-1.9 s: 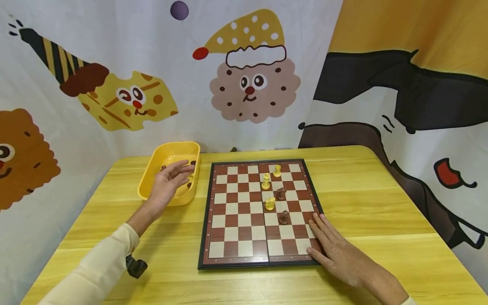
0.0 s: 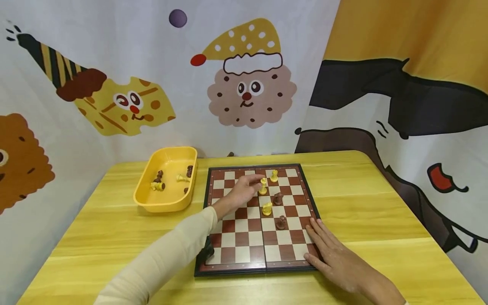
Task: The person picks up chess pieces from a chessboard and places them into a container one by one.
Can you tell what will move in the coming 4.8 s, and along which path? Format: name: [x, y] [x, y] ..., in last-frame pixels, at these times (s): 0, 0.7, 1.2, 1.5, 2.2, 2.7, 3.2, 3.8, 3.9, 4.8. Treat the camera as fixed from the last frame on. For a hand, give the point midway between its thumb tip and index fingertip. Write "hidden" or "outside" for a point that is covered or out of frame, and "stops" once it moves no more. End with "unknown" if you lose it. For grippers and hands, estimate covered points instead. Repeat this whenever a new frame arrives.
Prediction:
tall cream chess queen: [263, 186] [263, 186] [263, 187] [262, 184] [249, 183] [230, 179] [216, 175] [195, 177] [193, 177] hidden
left hand: [265, 181] [267, 183] [267, 182] [265, 179] [251, 177] [232, 175] [218, 170] [195, 171] [193, 171] [171, 168]

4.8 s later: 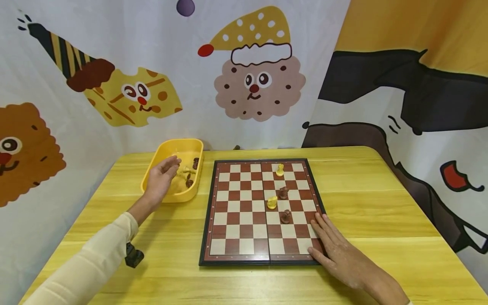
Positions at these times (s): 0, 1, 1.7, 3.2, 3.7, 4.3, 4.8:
cream chess knight: [272, 202] [272, 202] [272, 202] [268, 197] [241, 182] [201, 165] [190, 171]
left hand: [177, 160] [215, 167] [254, 183] [272, 194] [244, 178] [203, 160] [187, 154]

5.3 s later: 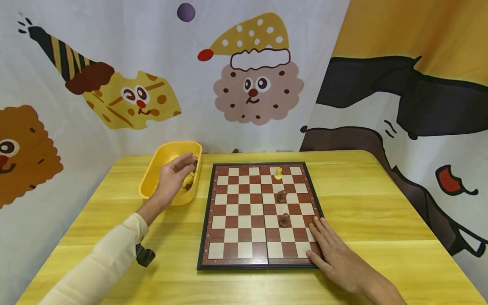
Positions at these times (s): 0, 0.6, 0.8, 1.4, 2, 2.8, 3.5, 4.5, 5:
dark brown chess piece: [284, 220] [284, 220] [284, 220] [284, 220] [284, 220] [281, 218] [241, 201] [197, 182] hidden
left hand: [193, 158] [217, 172] [225, 176] [264, 198] [291, 216] [285, 213] [244, 197] [197, 179] [173, 162]

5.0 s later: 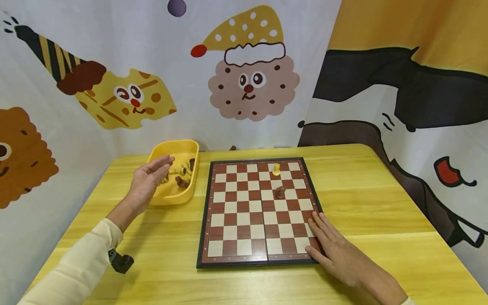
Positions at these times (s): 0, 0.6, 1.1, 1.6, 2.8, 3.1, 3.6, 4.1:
dark brown chess knight: [279, 192] [279, 192] [279, 192] [279, 192] [280, 192] [280, 191] [253, 182] [231, 180]
left hand: [170, 161] [181, 166] [217, 169] [244, 166] [288, 190] [286, 186] [260, 178] [236, 175]

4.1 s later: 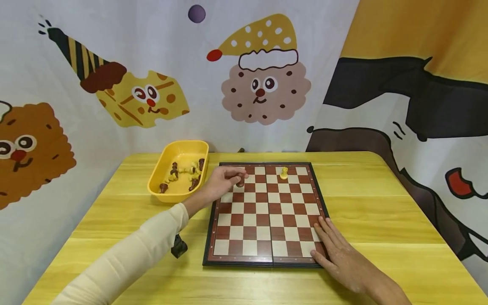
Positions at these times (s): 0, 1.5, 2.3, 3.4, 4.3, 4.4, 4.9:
dark brown chess knight: [240, 180] hidden hidden [186, 189] stops
left hand: [245, 176] [191, 155] [215, 162] [270, 166] [290, 170] [290, 170] [288, 165]

